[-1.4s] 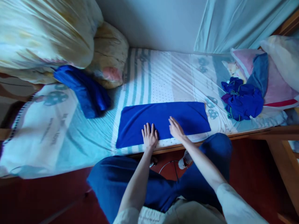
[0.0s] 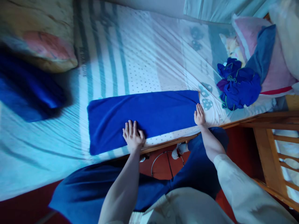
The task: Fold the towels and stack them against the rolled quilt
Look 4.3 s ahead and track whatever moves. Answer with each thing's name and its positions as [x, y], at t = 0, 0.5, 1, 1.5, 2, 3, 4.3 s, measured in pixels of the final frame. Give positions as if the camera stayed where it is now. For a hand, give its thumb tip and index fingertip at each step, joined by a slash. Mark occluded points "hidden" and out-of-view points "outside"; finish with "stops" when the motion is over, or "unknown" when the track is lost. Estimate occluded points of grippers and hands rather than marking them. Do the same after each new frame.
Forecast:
blue towel: [147, 117] [147, 117] [147, 117] [147, 117] [147, 117] [153, 113] [148, 118]
left hand: [140, 130]/[135, 120] [139, 129]/[135, 120] [142, 128]/[135, 120] [146, 123]/[149, 115] [104, 128]/[109, 119] [91, 96]/[87, 94] [139, 118]/[136, 108]
right hand: [195, 111]/[195, 104] [166, 119]/[168, 109] [146, 128]/[146, 118] [147, 129]/[147, 119] [146, 129]/[146, 119] [146, 129]/[146, 119] [143, 129]/[143, 120]

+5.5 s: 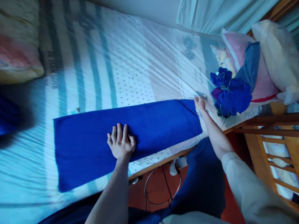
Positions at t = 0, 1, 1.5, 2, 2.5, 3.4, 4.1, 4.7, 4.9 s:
blue towel: [133, 136] [134, 135] [134, 135] [134, 135] [134, 135] [141, 136] [154, 218] hidden hidden
left hand: [132, 136]/[127, 123] [133, 135]/[127, 124] [133, 135]/[127, 123] [131, 134]/[126, 122] [169, 161]/[166, 150] [155, 157]/[156, 158] outside unknown
right hand: [194, 97]/[194, 96] [179, 109]/[180, 100] [186, 114]/[187, 105] [171, 118]/[170, 108] [143, 112]/[140, 103] [138, 101]/[138, 101] [176, 110]/[175, 104] unknown

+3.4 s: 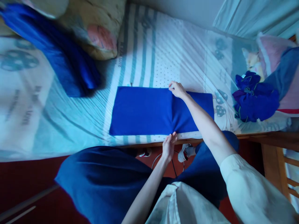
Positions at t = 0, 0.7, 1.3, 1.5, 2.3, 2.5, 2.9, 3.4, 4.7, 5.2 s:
blue towel: [166, 112] [180, 144] [223, 217] [226, 223] [186, 149] [184, 107] [176, 108] [172, 117] [170, 119] [170, 117]
left hand: [171, 134]/[171, 136] [120, 157]/[123, 144] unknown
right hand: [168, 87]/[168, 87] [207, 82]/[204, 81] outside/[296, 113] outside/[283, 134] [232, 115]/[229, 105] [233, 91]/[232, 80] [202, 119]/[201, 114] [192, 136]/[190, 134] [187, 103]/[186, 101] [186, 96]/[187, 95]

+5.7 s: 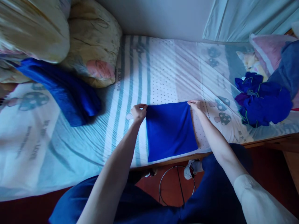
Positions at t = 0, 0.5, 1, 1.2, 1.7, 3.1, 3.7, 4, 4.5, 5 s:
left hand: [146, 105]/[146, 106] [149, 108]/[149, 108] [160, 108]/[158, 101] [160, 108]/[155, 100] [161, 127]/[159, 117] [149, 153]/[148, 149] [146, 157]/[145, 151] [159, 151]/[159, 141] [160, 144]/[155, 135] [159, 119]/[152, 111]
right hand: [187, 102]/[187, 101] [183, 105]/[184, 104] [171, 111]/[170, 103] [174, 108]/[175, 99] [179, 119]/[180, 111] unknown

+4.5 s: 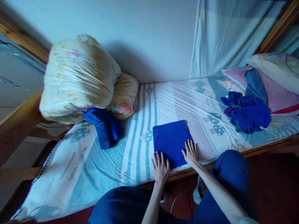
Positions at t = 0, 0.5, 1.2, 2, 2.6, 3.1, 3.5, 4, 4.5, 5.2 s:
blue towel: [173, 144] [173, 144] [173, 144] [175, 146] [175, 145] [175, 145] [175, 151] [175, 147] [174, 145] [175, 149]
left hand: [166, 159]/[161, 151] [164, 137]/[158, 131] [166, 163]/[160, 155] [157, 173]/[158, 170] [158, 168]/[158, 169] [157, 169]/[156, 171] [156, 174]/[157, 172] [157, 170]/[157, 167] [156, 163]/[156, 162] [155, 166]/[156, 167]
right hand: [182, 150]/[185, 141] [177, 129]/[181, 123] [182, 152]/[181, 143] [199, 157]/[198, 155] [195, 155]/[196, 156] [195, 156]/[198, 156] [196, 159]/[197, 159] [196, 158]/[195, 156] [194, 152]/[194, 150] [193, 153]/[194, 155]

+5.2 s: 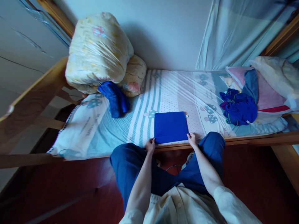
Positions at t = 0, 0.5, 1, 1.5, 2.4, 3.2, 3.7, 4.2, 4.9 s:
left hand: [154, 138]/[154, 139] [153, 138]/[154, 138] [152, 138]/[154, 138] [153, 138]/[153, 138] [153, 137]/[152, 136] [158, 142]/[160, 135] [158, 141]/[161, 136] [157, 144]/[160, 143] [155, 136]/[155, 135]
right hand: [186, 133]/[187, 135] [186, 133]/[187, 134] [187, 132]/[187, 134] [187, 132]/[186, 133] [189, 132]/[189, 132] [185, 138]/[182, 133] [184, 137]/[181, 133] unknown

